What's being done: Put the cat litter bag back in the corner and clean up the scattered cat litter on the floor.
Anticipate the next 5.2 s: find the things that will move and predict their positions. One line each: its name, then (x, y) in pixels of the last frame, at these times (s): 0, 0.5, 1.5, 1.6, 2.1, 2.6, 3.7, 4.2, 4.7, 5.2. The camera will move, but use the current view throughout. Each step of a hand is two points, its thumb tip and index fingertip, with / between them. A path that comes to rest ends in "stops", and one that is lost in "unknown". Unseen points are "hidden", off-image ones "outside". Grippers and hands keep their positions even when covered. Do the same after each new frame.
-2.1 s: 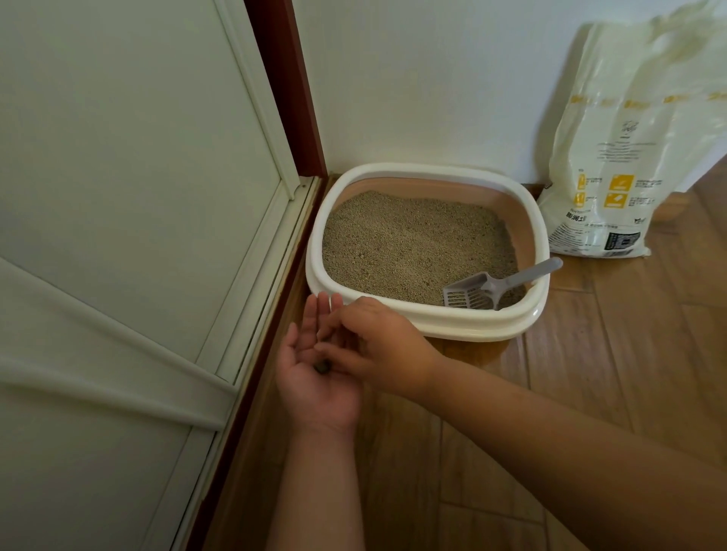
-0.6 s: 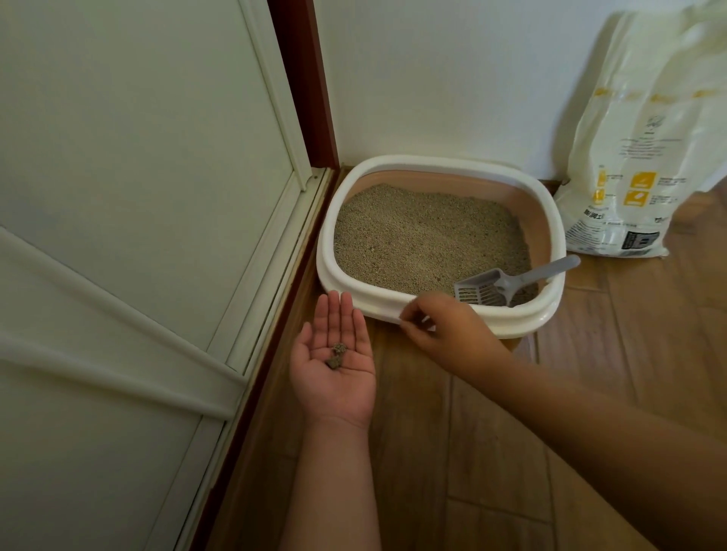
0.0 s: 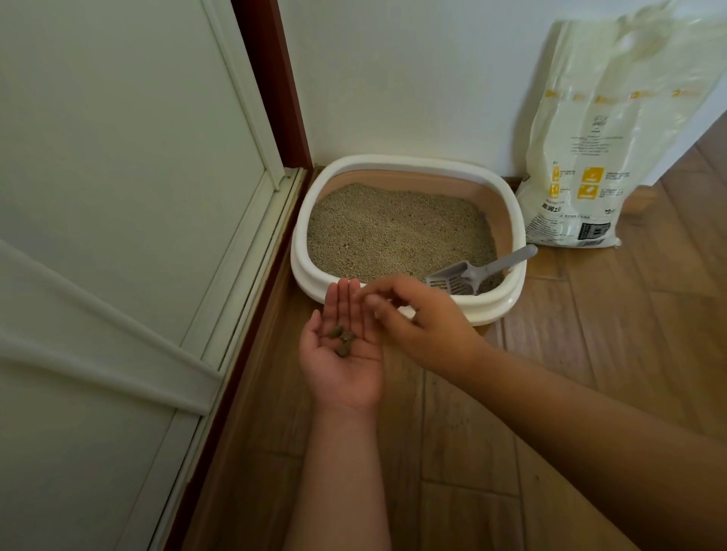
small gray-brown cat litter clumps: (343, 341) (313, 338) (319, 337) (320, 337) (319, 336) (341, 336) (386, 283) (482, 131) hidden hidden
left hand: (328, 309)/(348, 283) (300, 307)/(318, 282) (307, 305)/(326, 281) (307, 305)/(326, 281) (306, 304)/(327, 280) (330, 307)/(347, 282) (369, 254)/(391, 224) (485, 76)/(513, 50) unknown
right hand: (372, 302)/(362, 293) (440, 372)/(456, 337) (426, 396)/(437, 355) (410, 401)/(413, 359) (425, 399)/(409, 382) (374, 304)/(376, 299) (457, 216)/(436, 202) (633, 41)/(591, 22) unknown

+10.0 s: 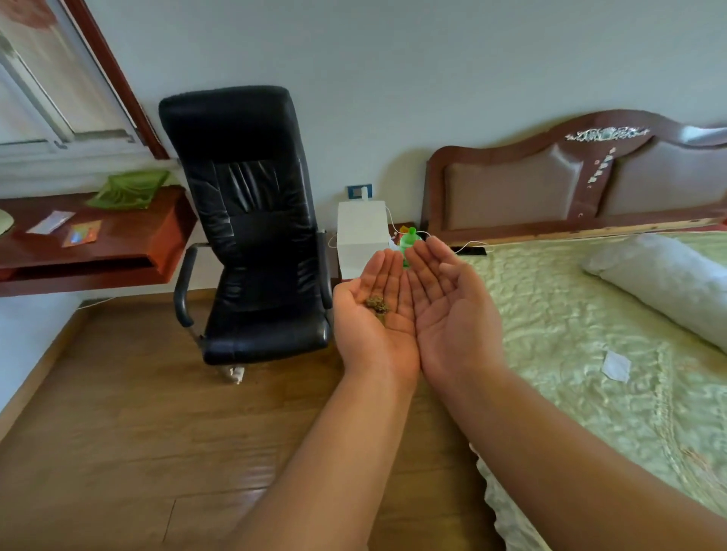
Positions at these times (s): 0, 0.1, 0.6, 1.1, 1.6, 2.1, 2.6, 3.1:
small gray-brown cat litter clumps: (376, 306) (364, 279) (366, 222) (385, 210) (367, 264) (368, 318) (376, 367) (378, 368)
left hand: (368, 280)/(389, 255) (357, 256)/(379, 234) (361, 203)/(380, 188) (379, 195)/(388, 184) (360, 253)/(370, 244) (362, 309)/(372, 302) (373, 358)/(380, 354) (373, 364)/(380, 363)
right hand: (443, 265)/(426, 243) (425, 243)/(413, 223) (407, 194)/(401, 175) (421, 184)/(410, 174) (399, 236)/(386, 235) (389, 297)/(382, 295) (383, 348)/(379, 347) (382, 357)/(377, 360)

